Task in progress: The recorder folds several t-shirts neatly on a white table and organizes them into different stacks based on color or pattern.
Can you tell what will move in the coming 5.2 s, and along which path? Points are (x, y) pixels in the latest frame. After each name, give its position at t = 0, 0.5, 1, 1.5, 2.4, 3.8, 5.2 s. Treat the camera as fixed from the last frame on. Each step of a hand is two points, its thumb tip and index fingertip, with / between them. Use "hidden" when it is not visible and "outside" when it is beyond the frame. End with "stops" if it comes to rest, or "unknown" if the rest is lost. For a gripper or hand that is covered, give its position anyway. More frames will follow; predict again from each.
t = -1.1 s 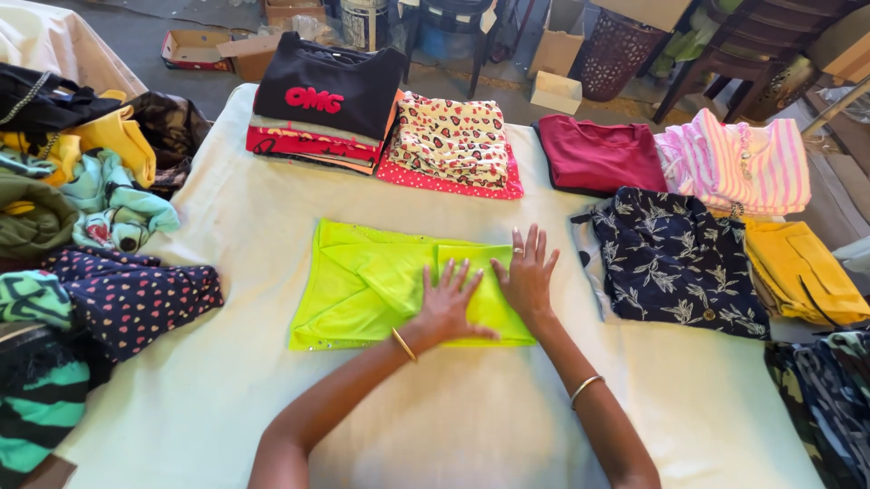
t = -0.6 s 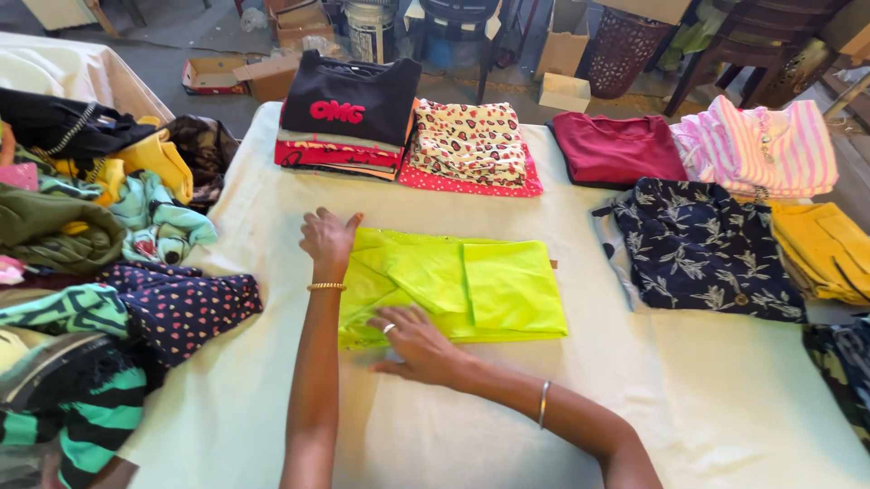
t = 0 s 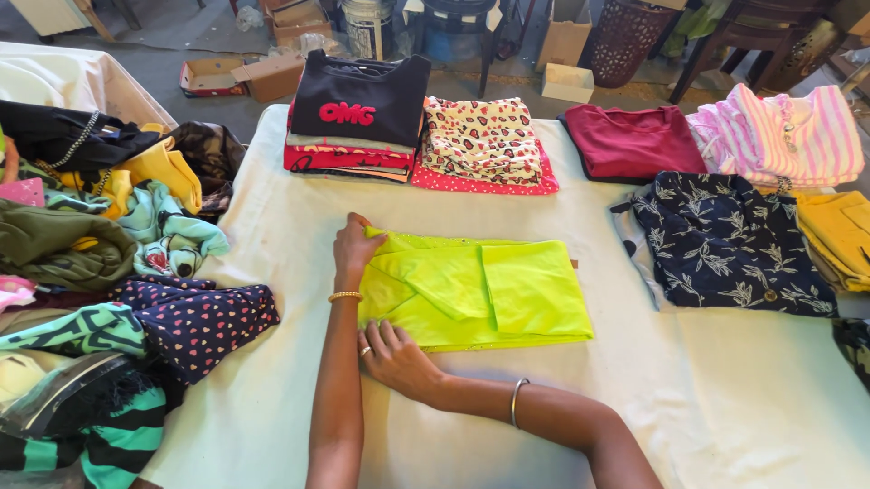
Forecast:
neon yellow-green sequined t-shirt: (473, 291) (475, 292) (528, 303) (529, 300) (561, 259) (521, 277) (516, 274)
left hand: (387, 235)/(364, 225) (374, 222)/(360, 213) (547, 210)/(546, 172) (483, 241)/(445, 231) (494, 274)/(496, 259) (517, 274)/(487, 225) (486, 278)/(479, 279)
right hand: (378, 352)/(368, 329) (384, 335)/(382, 316) (567, 337)/(580, 300) (566, 343)/(582, 341) (618, 229)/(617, 217) (536, 275)/(546, 239) (556, 304)/(568, 307)

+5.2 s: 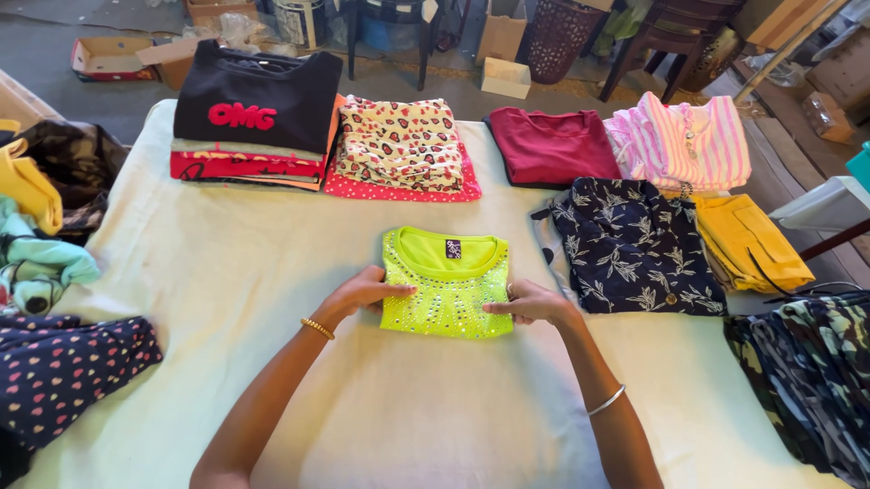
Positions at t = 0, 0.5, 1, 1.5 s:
neon yellow-green sequined t-shirt: (446, 284) (451, 263) (354, 278) (261, 66)
left hand: (413, 290)/(409, 290) (412, 275)/(417, 275) (296, 285)/(299, 270) (195, 72)/(185, 67)
right hand: (486, 313)/(500, 313) (499, 275)/(493, 270) (429, 279)/(418, 268) (317, 96)/(322, 93)

